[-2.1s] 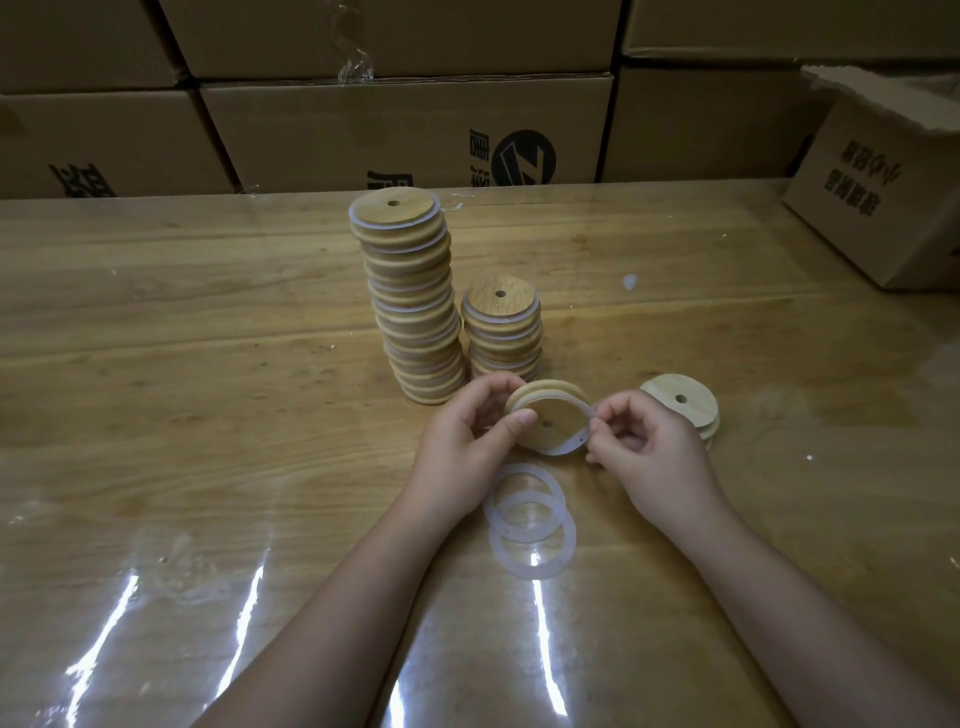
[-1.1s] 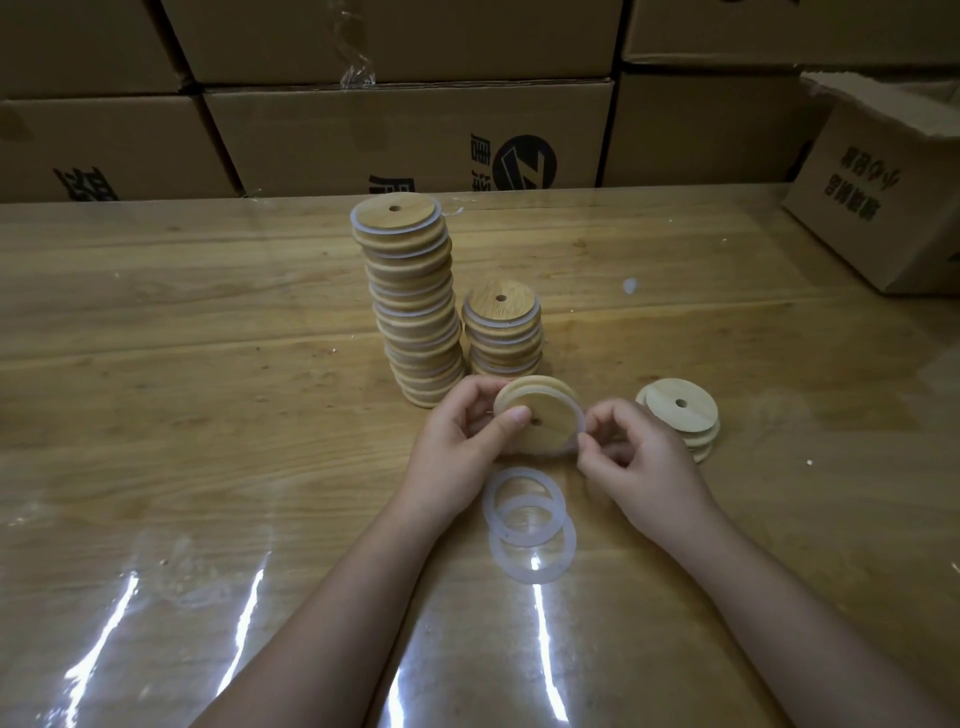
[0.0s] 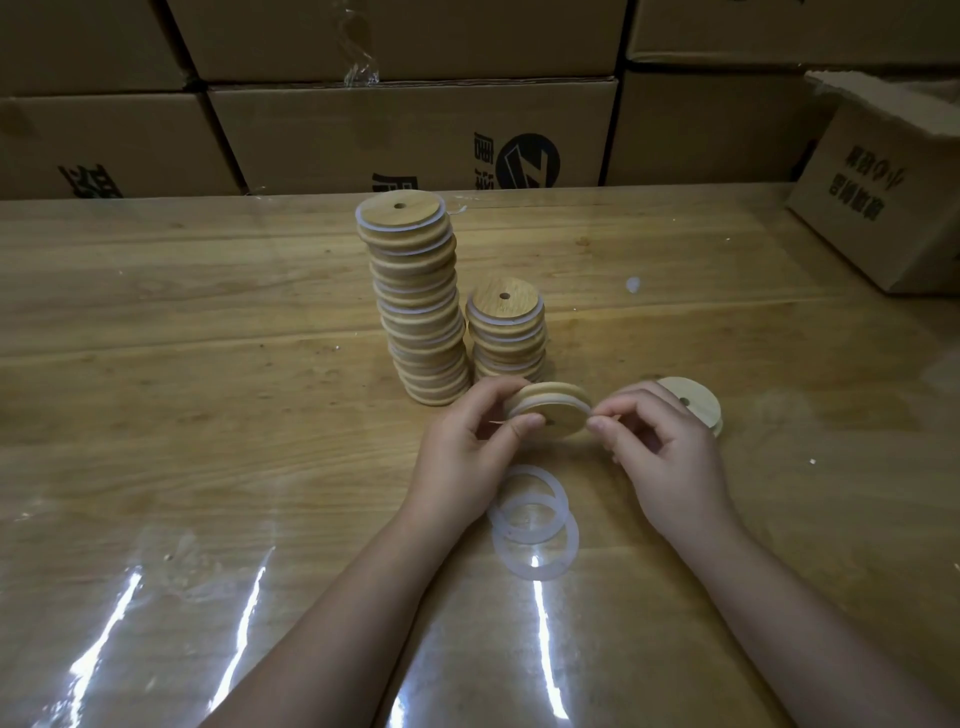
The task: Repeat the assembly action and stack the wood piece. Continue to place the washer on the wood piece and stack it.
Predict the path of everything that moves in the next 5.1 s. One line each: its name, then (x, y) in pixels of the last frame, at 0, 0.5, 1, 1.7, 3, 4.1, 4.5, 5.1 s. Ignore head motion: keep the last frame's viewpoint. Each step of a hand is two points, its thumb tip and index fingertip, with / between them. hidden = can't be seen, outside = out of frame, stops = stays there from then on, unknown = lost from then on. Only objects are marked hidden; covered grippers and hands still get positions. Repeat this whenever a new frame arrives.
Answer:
round wooden lid: (549, 411) (536, 417) (567, 380) (509, 292) (507, 284) stops
translucent silicone washer: (549, 416) (536, 417) (569, 378) (509, 292) stops
round wooden lid: (689, 402) (689, 402) (689, 402) (689, 402) (610, 419) (526, 393) (546, 407) (554, 421)
translucent silicone washer: (528, 504) (528, 504) (528, 504) (528, 504) (528, 504) (538, 507) (546, 449) (553, 429)
left hand: (538, 415)/(535, 387) (521, 399)/(505, 391) (503, 387)/(519, 398) (515, 400)/(526, 416) (541, 411)/(544, 401) (515, 394)/(509, 376) (540, 415)/(528, 381) (541, 407)/(540, 410)
right hand: (589, 418)/(589, 422) (570, 436)/(565, 425) (603, 404)/(584, 393) (523, 304)/(517, 299) (568, 453)/(587, 353) (538, 469)/(541, 466) (565, 431)/(565, 426) (579, 409)/(581, 408)

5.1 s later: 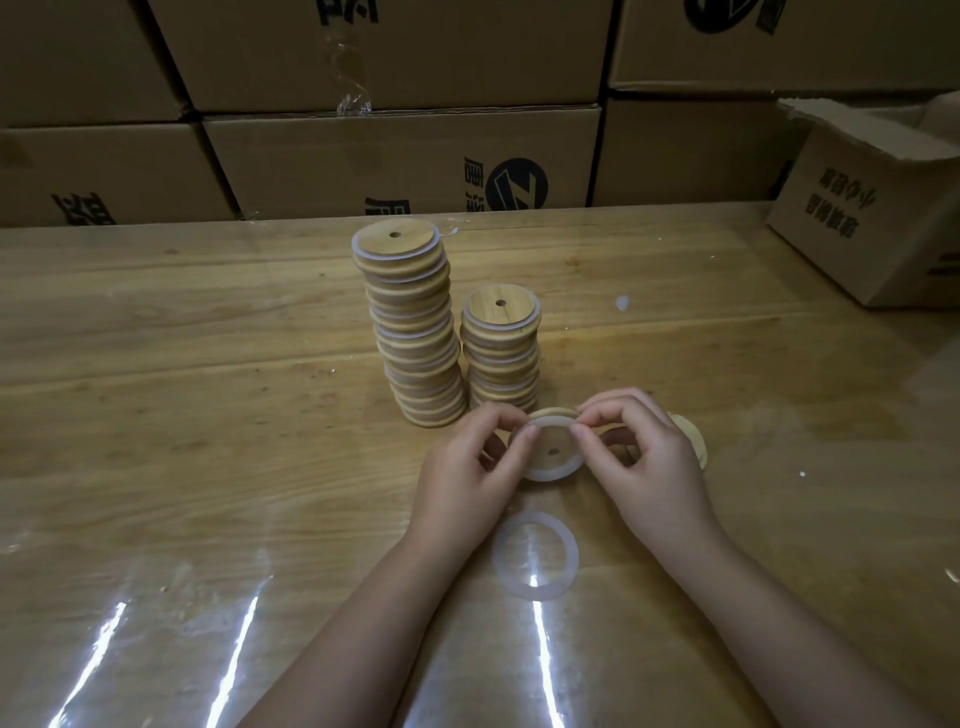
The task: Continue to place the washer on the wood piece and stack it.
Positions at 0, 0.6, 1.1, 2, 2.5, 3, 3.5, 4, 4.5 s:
round wooden lid: (550, 443) (551, 443) (548, 445) (534, 445) (526, 442) (545, 452) (545, 451) (537, 455) (530, 453)
translucent silicone washer: (549, 449) (552, 452) (551, 455) (536, 457) (529, 447) (546, 461) (547, 459) (540, 463) (534, 461)
left hand: (537, 427)/(535, 431) (528, 425)/(525, 431) (519, 422)/(521, 430) (526, 426)/(525, 423) (517, 419)/(517, 419) (538, 431)/(541, 410) (533, 433)/(539, 417) (543, 440)/(540, 420) (537, 434)/(541, 416)
right hand: (574, 428)/(576, 427) (579, 426)/(580, 428) (579, 431)/(580, 433) (565, 445)/(565, 443) (562, 457)/(566, 451) (574, 441)/(573, 440) (581, 441)/(581, 444) (574, 460)/(576, 458) (572, 457)/(574, 457)

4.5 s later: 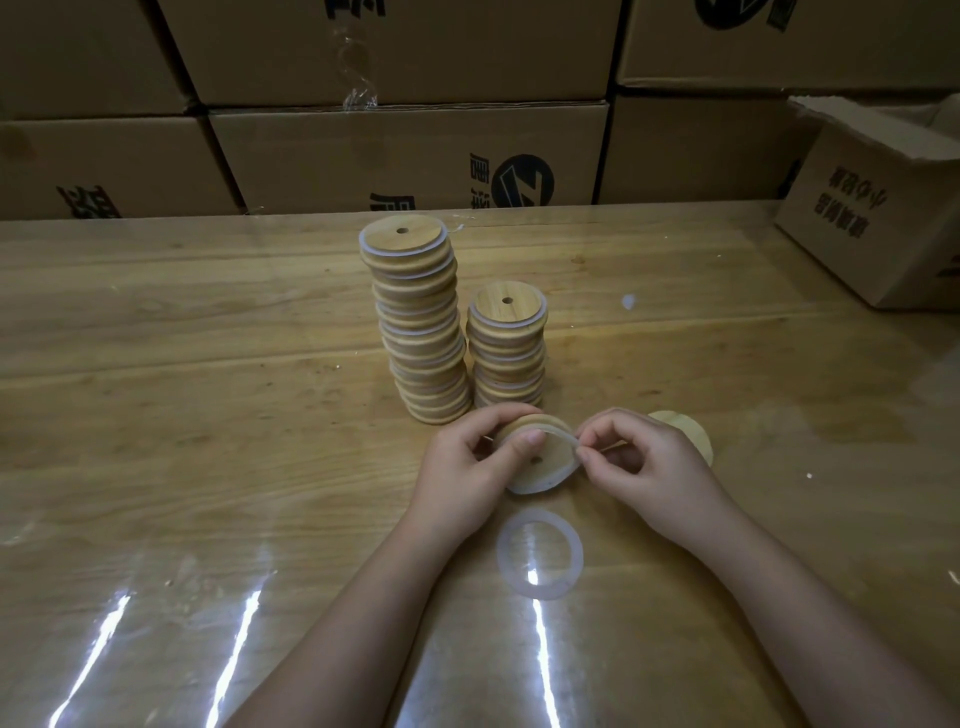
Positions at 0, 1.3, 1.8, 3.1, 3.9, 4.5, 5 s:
round wooden lid: (537, 452) (549, 438) (546, 438) (547, 430) (539, 425) (542, 422) (546, 412)
translucent silicone washer: (540, 459) (552, 444) (548, 444) (548, 436) (539, 425) (542, 420) (546, 412)
left hand: (543, 432)/(547, 414) (537, 441)/(527, 420) (535, 439)/(522, 418) (536, 434)/(518, 410) (523, 422)/(516, 382) (500, 406)/(518, 381) (522, 419)/(523, 375)
right hand: (578, 456)/(580, 456) (588, 438)/(590, 438) (586, 444)/(587, 441) (587, 440)/(589, 443) (562, 458)/(564, 394) (562, 455)/(563, 386) (569, 446)/(570, 381)

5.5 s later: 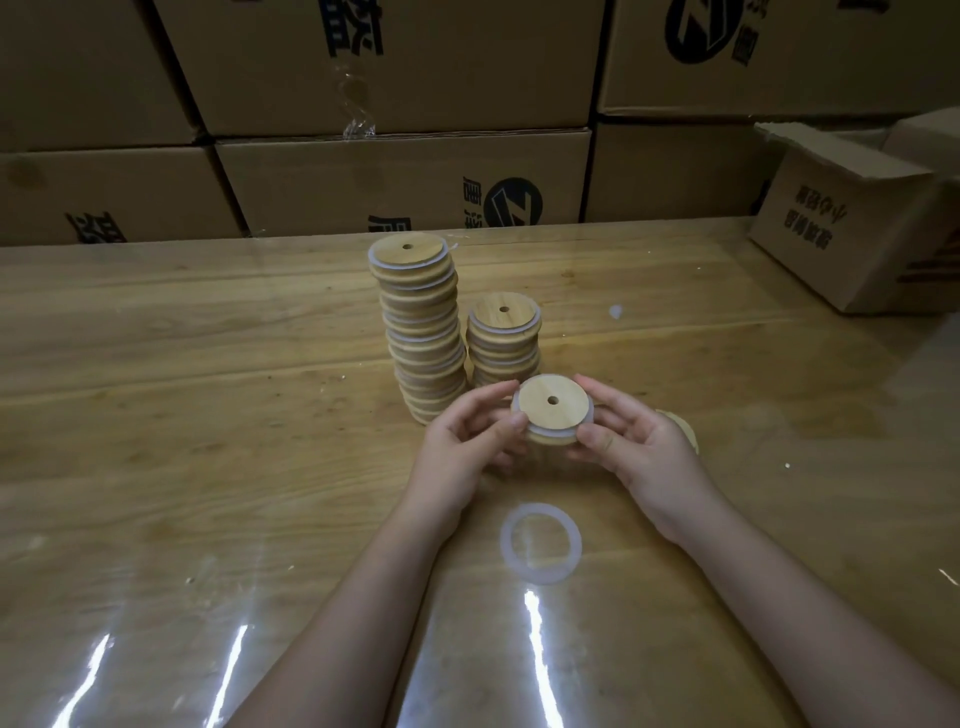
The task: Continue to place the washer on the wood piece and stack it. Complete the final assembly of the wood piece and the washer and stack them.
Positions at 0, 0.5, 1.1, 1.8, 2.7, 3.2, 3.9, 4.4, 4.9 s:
round wooden lid: (552, 407) (595, 322) (507, 304) stops
translucent silicone washer: (552, 407) (597, 320) (507, 304) stops
round wooden lid: (675, 432) (675, 432) (675, 432) (648, 441) (520, 406) (534, 405) (549, 427) (558, 437) (557, 438)
translucent silicone washer: (540, 543) (540, 543) (540, 543) (540, 543) (542, 544) (534, 487) (544, 459) (551, 444) (556, 441)
left hand: (525, 421)/(522, 388) (508, 414)/(519, 408) (519, 421)/(531, 416) (522, 425)/(534, 423) (509, 407)/(510, 396) (520, 425)/(521, 394) (543, 437)/(535, 420) (546, 430)/(548, 423) (534, 425)/(538, 426)
right hand: (579, 432)/(572, 379) (619, 351)/(621, 301) (523, 320)/(532, 284) (619, 455)/(621, 390) (528, 509)/(532, 503) (547, 458)/(533, 453) (559, 437)/(562, 436) (572, 426)/(574, 426) (576, 421)/(580, 421)

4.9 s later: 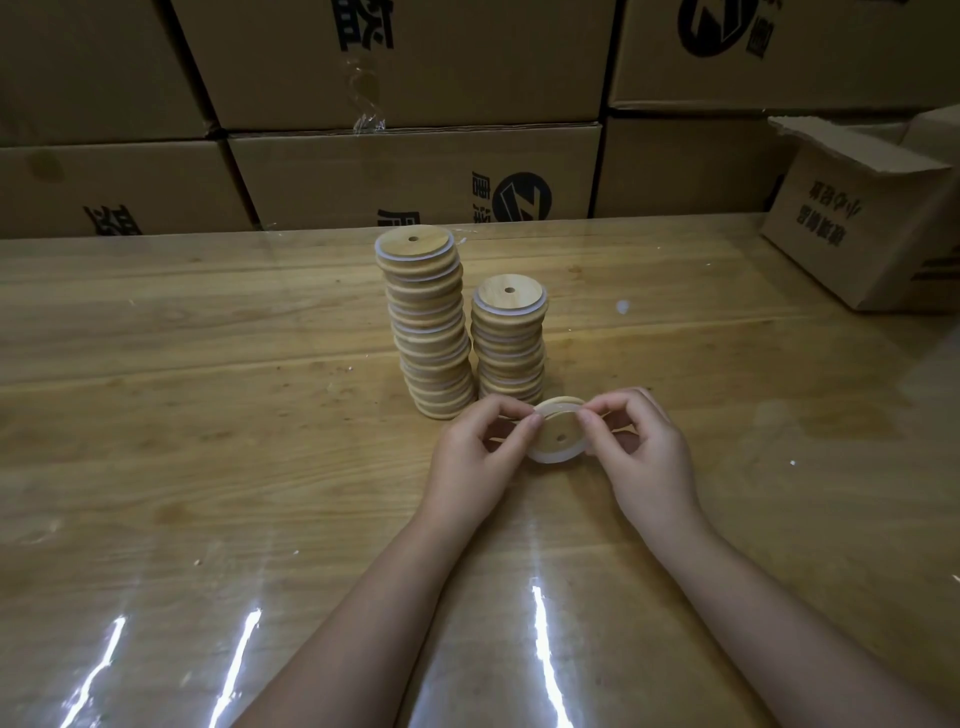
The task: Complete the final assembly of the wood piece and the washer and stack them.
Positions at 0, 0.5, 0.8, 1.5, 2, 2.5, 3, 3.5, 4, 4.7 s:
round wooden lid: (558, 429) (561, 430) (562, 431) (558, 431) (542, 431) (537, 428) stops
translucent silicone washer: (558, 434) (561, 438) (564, 439) (561, 440) (544, 439) (540, 436) stops
left hand: (537, 418)/(541, 418) (537, 417)/(538, 420) (536, 418)/(538, 421) (538, 418)/(537, 418) (532, 415)/(535, 409) (522, 408)/(527, 404) (526, 411)/(528, 392) (532, 418)/(534, 397) (527, 415)/(531, 395) (545, 431)/(537, 400)
right hand: (579, 415)/(583, 414) (583, 410)/(586, 413) (588, 412)/(583, 415) (583, 418)/(579, 418) (570, 421)/(567, 420) (570, 423)/(567, 423) (565, 437)/(568, 433) (570, 433)/(567, 429) (571, 435)/(574, 433) (560, 447)/(567, 446)

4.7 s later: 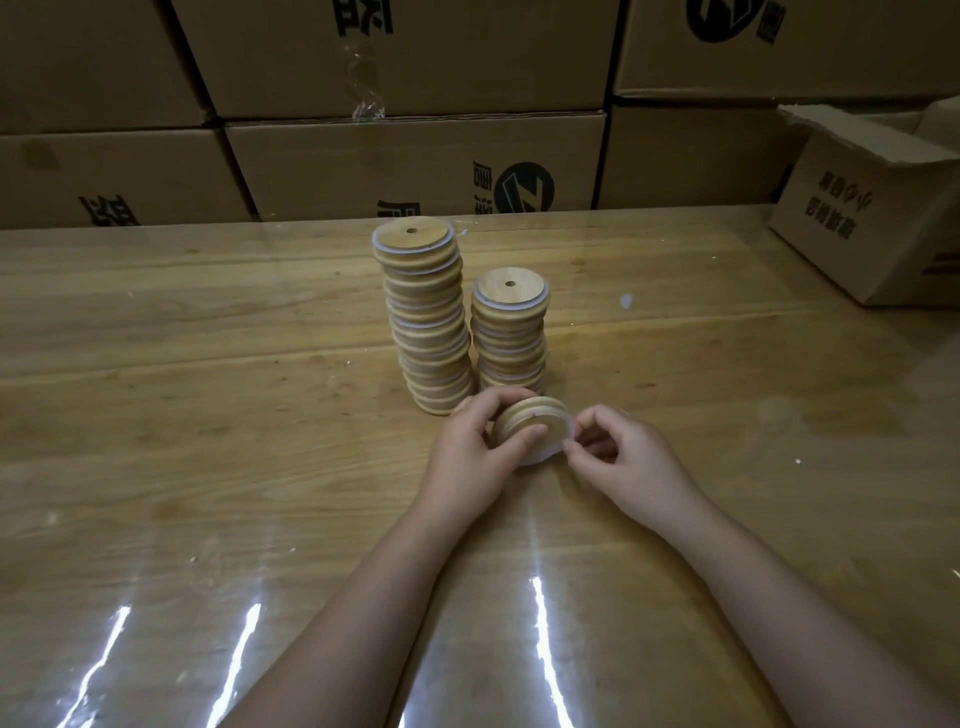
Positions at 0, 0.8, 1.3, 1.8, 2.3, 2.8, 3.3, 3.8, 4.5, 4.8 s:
translucent silicone washer: (535, 435) (552, 436) (548, 432) (541, 432) (540, 434) (528, 431) (533, 428) (545, 423) stops
left hand: (545, 428)/(538, 397) (551, 429)/(552, 397) (538, 425)/(540, 393) (539, 430)/(535, 403) (543, 429)/(544, 398) (530, 423)/(530, 396) (537, 425)/(532, 398) (547, 432)/(545, 398) (524, 404)/(531, 396) (532, 418)/(536, 400)
right hand: (561, 444)/(568, 443) (582, 423)/(587, 420) (581, 423)/(585, 422) (570, 433)/(576, 428) (572, 430)/(576, 425) (568, 445)/(566, 442) (570, 435)/(570, 435) (583, 424)/(580, 423) (548, 442)/(548, 401) (566, 427)/(550, 413)

